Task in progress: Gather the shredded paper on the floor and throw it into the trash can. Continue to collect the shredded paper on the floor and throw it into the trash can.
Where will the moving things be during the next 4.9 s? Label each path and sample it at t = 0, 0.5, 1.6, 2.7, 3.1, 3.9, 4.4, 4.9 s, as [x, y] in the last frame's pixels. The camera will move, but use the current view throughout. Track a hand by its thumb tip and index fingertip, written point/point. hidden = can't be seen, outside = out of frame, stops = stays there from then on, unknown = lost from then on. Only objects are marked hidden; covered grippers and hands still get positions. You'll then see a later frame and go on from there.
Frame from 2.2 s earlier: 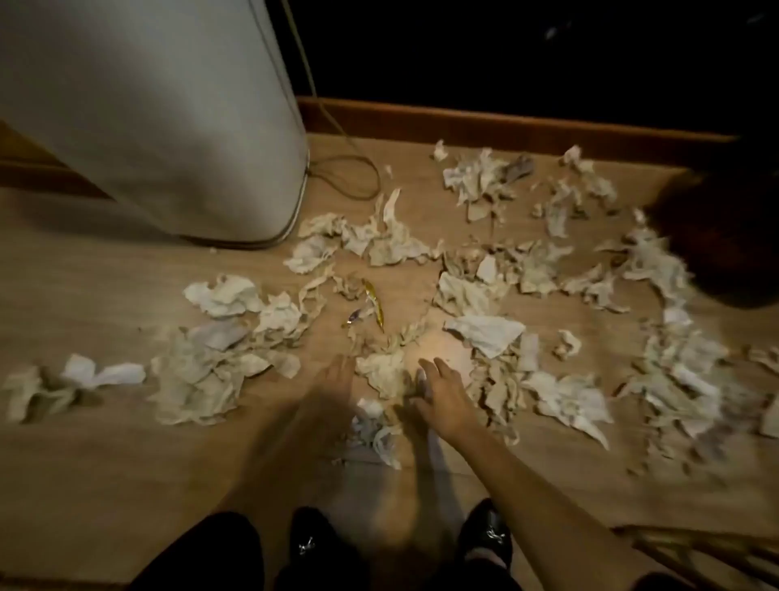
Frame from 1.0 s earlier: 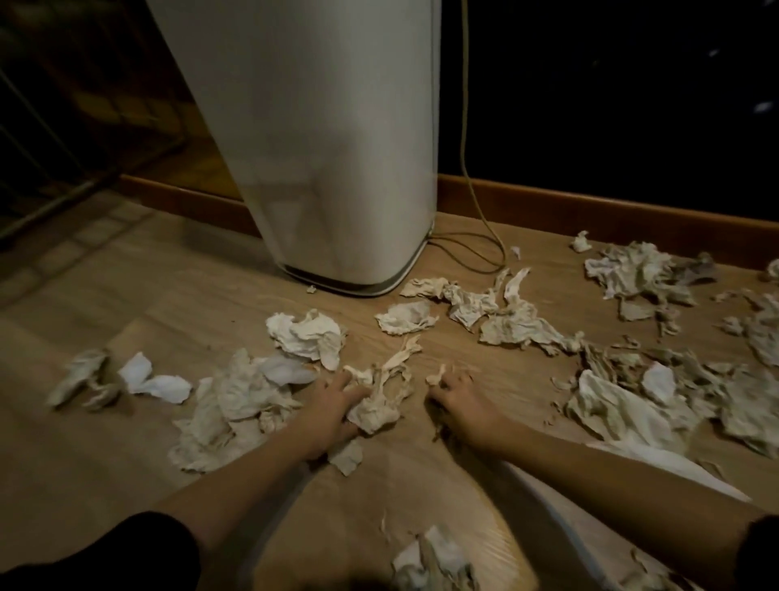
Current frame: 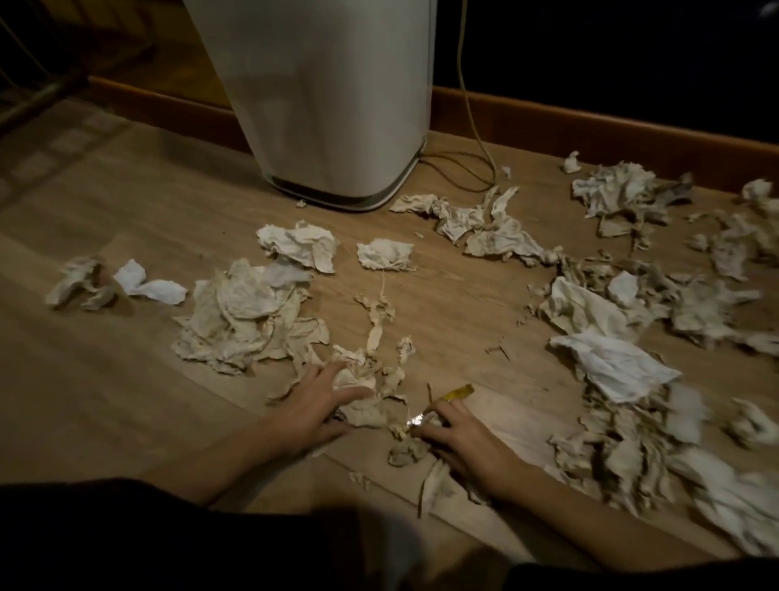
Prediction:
bunch of shredded paper with yellow wrapper: [380, 402] [360, 345] [417, 454] [644, 390] outside hidden outside hidden
left hand: [347, 421]/[373, 387] [322, 366]/[337, 338] [370, 476]/[390, 444] [576, 337]/[606, 328] [690, 238]/[739, 228] outside outside outside
right hand: [422, 440]/[408, 426] [393, 363]/[383, 341] [474, 471]/[459, 444] [683, 468]/[671, 432] outside unknown

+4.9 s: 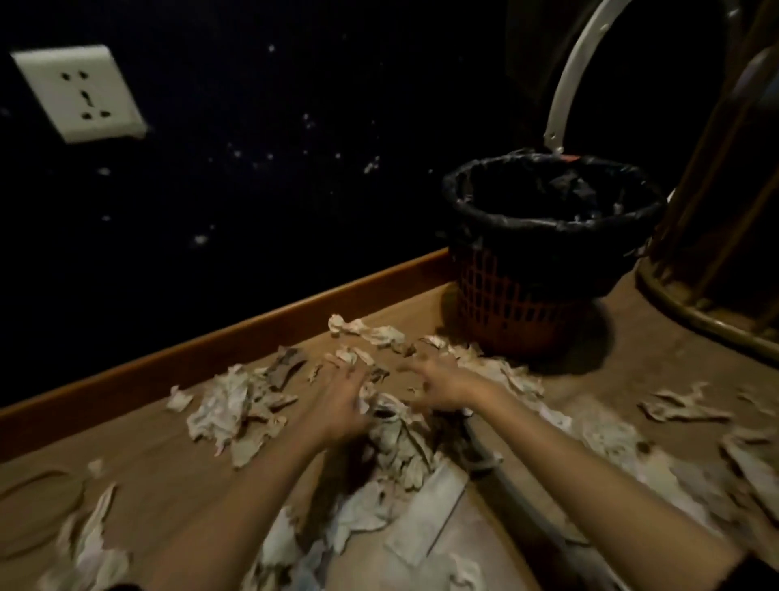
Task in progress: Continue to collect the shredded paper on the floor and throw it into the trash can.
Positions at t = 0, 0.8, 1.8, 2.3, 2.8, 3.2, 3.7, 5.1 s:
bunch of beige shredded paper: [396, 439] [390, 497] [474, 543] [445, 565] [465, 229] [537, 186] hidden hidden
bunch of white and gray shredded paper: [621, 451] [621, 451] [621, 451] [621, 451] [621, 451] [621, 451] [621, 451] [579, 436]
left hand: [379, 417]/[373, 362] [308, 532]/[309, 507] outside outside [432, 234]/[438, 237] [555, 181]/[554, 135] [659, 427]/[664, 388] [539, 425]/[550, 428]
right hand: [409, 403]/[398, 366] [452, 503]/[439, 498] outside/[505, 570] outside [524, 226]/[513, 225] [570, 187]/[574, 157] [735, 405]/[744, 385] [662, 430]/[654, 411]

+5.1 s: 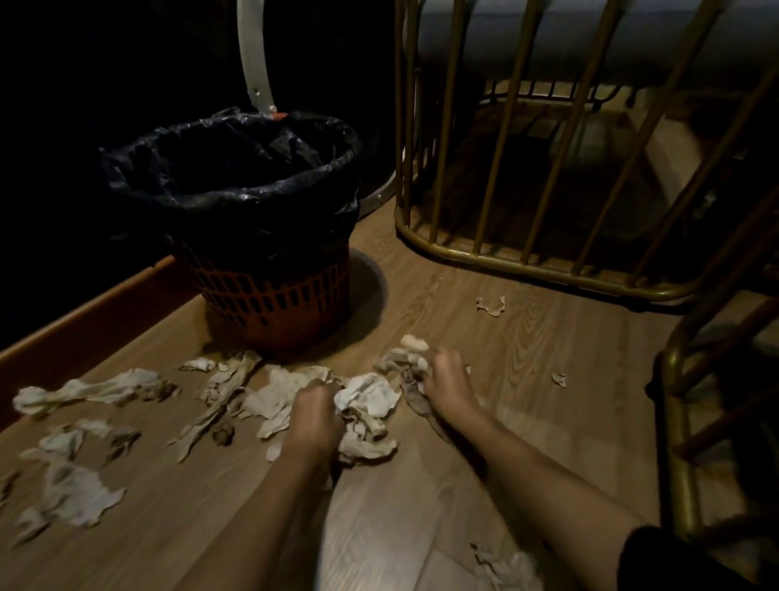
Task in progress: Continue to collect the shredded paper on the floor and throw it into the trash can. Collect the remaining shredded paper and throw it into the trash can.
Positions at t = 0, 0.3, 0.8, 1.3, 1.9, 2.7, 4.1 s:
bunch of white and gray shredded paper: [371, 402] [394, 403] [406, 401] [374, 470] [298, 572] [167, 106] hidden
left hand: [326, 414]/[338, 412] [368, 399]/[379, 382] [427, 441]/[437, 411] [365, 532]/[384, 485] outside [127, 108]/[117, 85] [224, 414]/[255, 387]
right hand: [429, 366]/[421, 351] [479, 304]/[482, 290] [460, 375]/[452, 354] [542, 430]/[531, 422] outside/[498, 560] [219, 74]/[217, 78] [316, 520]/[300, 511]

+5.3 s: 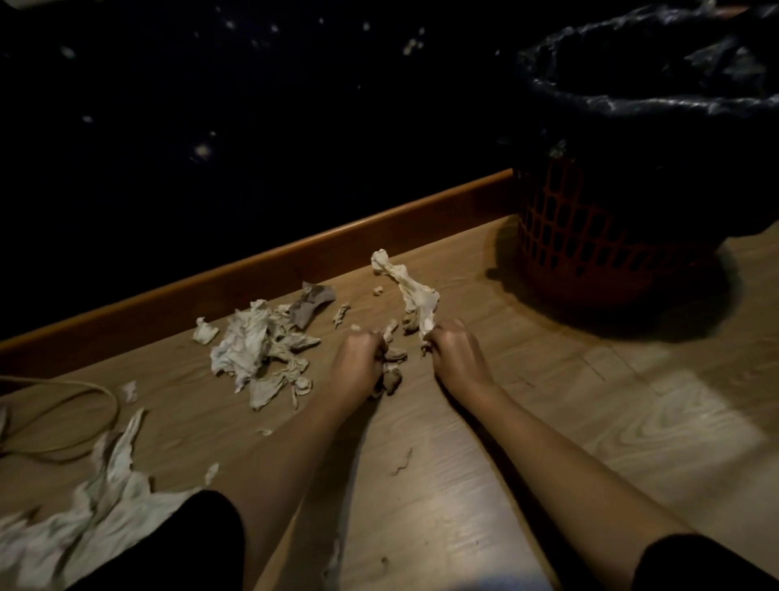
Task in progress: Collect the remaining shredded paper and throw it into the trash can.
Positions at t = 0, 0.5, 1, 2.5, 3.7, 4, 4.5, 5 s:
small wad of beige paper scraps: [387, 347] [295, 360] [263, 428] [198, 566] outside outside outside outside
twisted white paper scrap: [411, 292] [395, 289] [371, 380] outside outside outside outside outside
left hand: [374, 353]/[387, 348] [302, 401]/[308, 376] [260, 469]/[271, 443] outside outside outside outside outside
right hand: [439, 342]/[428, 337] [409, 324]/[402, 314] [385, 417]/[377, 401] outside outside outside outside outside

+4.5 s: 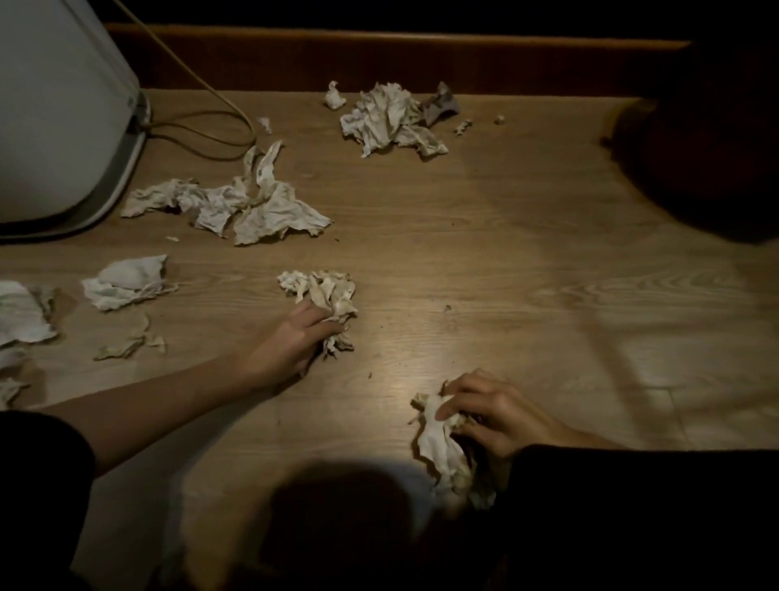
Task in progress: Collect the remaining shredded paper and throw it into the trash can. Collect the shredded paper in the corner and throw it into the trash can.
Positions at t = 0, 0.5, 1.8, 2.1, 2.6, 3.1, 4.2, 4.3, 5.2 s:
small wad of beige paper scraps: [331, 302] [420, 307] hidden hidden hidden hidden hidden hidden hidden
twisted white paper scrap: [441, 436] [450, 455] hidden hidden hidden hidden hidden hidden hidden
left hand: [317, 331]/[338, 324] [403, 324]/[422, 317] outside outside outside outside outside outside outside
right hand: [446, 426]/[435, 414] [453, 455]/[441, 456] outside outside outside outside outside outside outside

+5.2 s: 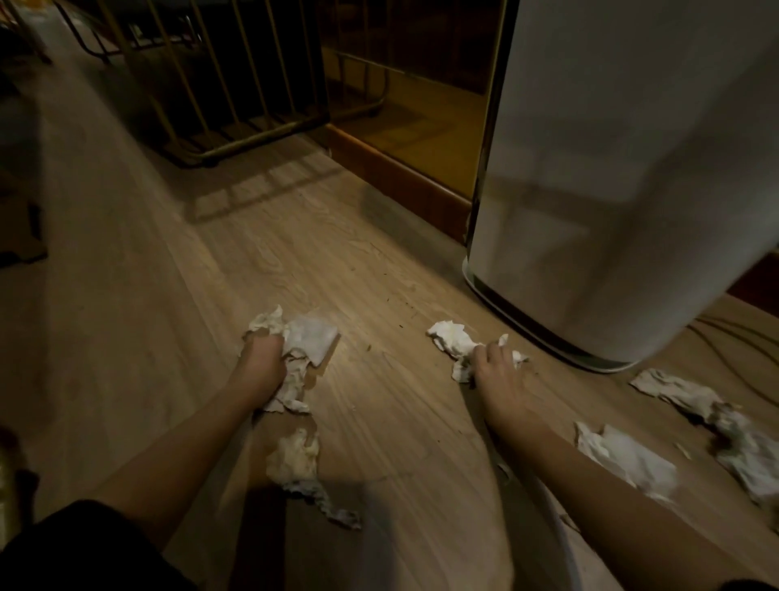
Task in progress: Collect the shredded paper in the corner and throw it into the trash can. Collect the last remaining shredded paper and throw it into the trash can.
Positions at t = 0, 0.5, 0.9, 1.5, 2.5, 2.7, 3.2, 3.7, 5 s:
large bunch of crumpled paper: [292, 351] [342, 447] [418, 445] [653, 491] outside hidden hidden hidden hidden
left hand: [275, 360]/[280, 353] [344, 516]/[331, 430] [404, 449]/[406, 441] [662, 571]/[648, 495] outside outside unknown
right hand: [480, 374]/[474, 355] [507, 491]/[509, 477] [544, 462]/[530, 451] [667, 500]/[659, 501] outside unknown

